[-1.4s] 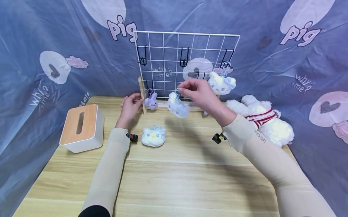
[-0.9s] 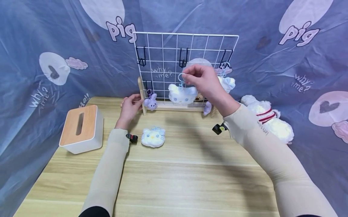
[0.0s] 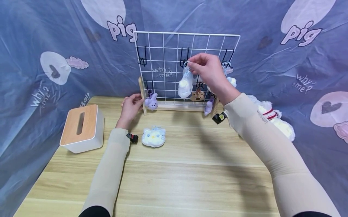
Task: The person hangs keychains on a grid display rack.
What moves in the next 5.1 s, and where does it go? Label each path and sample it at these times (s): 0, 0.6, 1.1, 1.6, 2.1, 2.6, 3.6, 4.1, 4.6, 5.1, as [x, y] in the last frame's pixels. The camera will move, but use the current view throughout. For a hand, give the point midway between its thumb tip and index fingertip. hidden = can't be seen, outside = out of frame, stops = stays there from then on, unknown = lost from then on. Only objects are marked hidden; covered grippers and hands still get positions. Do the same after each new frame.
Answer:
white plush cat keychain: [185, 86] [181, 84] [179, 83] stops
right hand: [191, 61] [189, 61] [189, 60] [190, 60] [189, 61] [190, 62] [177, 87] [168, 99] [166, 109] [163, 118]

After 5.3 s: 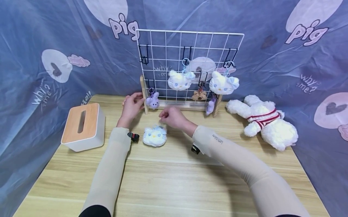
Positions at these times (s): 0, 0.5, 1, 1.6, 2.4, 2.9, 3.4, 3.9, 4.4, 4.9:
white plush cat keychain: [155, 137] [155, 137] [155, 137] [154, 137] [154, 138] [154, 138] [154, 138] [154, 138] [154, 133] [157, 128]
right hand: [163, 120] [163, 127] [164, 129] [165, 129] [164, 130] [164, 130] [162, 124] [160, 122] [159, 119] [157, 117]

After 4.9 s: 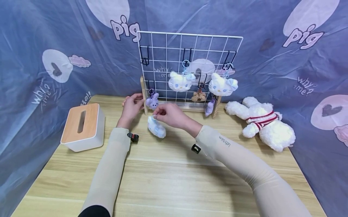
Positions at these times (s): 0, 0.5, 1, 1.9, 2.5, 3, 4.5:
white plush cat keychain: [157, 128] [155, 123] [149, 115] [150, 95] [146, 86] [146, 83] [145, 82]
right hand: [157, 117] [155, 111] [150, 99] [147, 73] [145, 63] [144, 59] [149, 59]

